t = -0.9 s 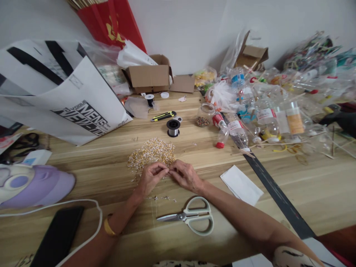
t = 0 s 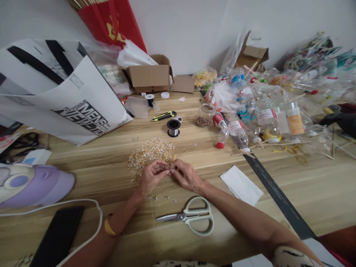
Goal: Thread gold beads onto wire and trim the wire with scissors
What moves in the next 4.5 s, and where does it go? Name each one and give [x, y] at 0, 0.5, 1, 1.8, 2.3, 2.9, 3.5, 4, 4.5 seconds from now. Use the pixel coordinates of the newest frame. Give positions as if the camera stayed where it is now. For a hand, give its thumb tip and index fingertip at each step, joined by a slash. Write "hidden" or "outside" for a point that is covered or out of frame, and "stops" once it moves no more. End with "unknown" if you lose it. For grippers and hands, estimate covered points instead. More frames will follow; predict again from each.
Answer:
left hand: [171, 172]/[167, 167] [167, 171]/[169, 169] [168, 171]/[172, 171] stops

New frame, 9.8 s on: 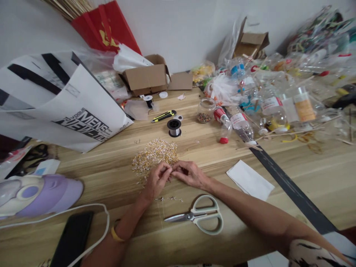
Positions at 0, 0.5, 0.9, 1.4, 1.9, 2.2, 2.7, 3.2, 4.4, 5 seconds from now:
white-handled scissors: [194, 217] [194, 217] [194, 217] [194, 217] [194, 217] [194, 217] [194, 217] [199, 218] [191, 187] [186, 184]
left hand: [172, 169]/[171, 174] [173, 172]/[173, 176] [175, 174]/[174, 170] [173, 174]/[174, 174] [173, 176]/[172, 178] [173, 179]/[171, 179] [170, 178]/[169, 180] [169, 175]/[168, 177] [165, 169]/[165, 171] [168, 170]/[168, 173]
right hand: [172, 174]/[173, 174] [174, 174]/[175, 177] [175, 171]/[176, 173] [174, 170]/[176, 174] [173, 170]/[176, 174] [175, 166]/[176, 169] [201, 209]/[196, 209] [218, 230]/[198, 217] [195, 215]/[187, 185] [186, 205]/[183, 180]

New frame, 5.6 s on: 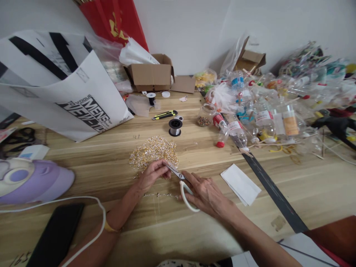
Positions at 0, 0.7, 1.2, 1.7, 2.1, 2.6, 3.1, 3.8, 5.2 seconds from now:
white-handled scissors: [184, 179] [184, 180] [184, 181] [189, 194] [186, 212] stops
thin wire with gold beads: [167, 166] [167, 166] [168, 166] [167, 163] [170, 166] [177, 175] [174, 174] [173, 178] hidden
left hand: [170, 168]/[171, 170] [170, 168]/[171, 170] [171, 169]/[170, 172] [167, 164]/[166, 165] [169, 167]/[170, 164] [177, 178]/[181, 177] [173, 175]/[175, 175] [170, 179]/[171, 182] [164, 182]/[164, 185]
right hand: [183, 194]/[180, 176] [185, 193]/[181, 178] [188, 193]/[181, 180] [195, 205]/[186, 192] [193, 217]/[182, 209] [175, 181]/[173, 177] [175, 180]/[175, 177] [177, 180]/[179, 181] [183, 171]/[181, 173]

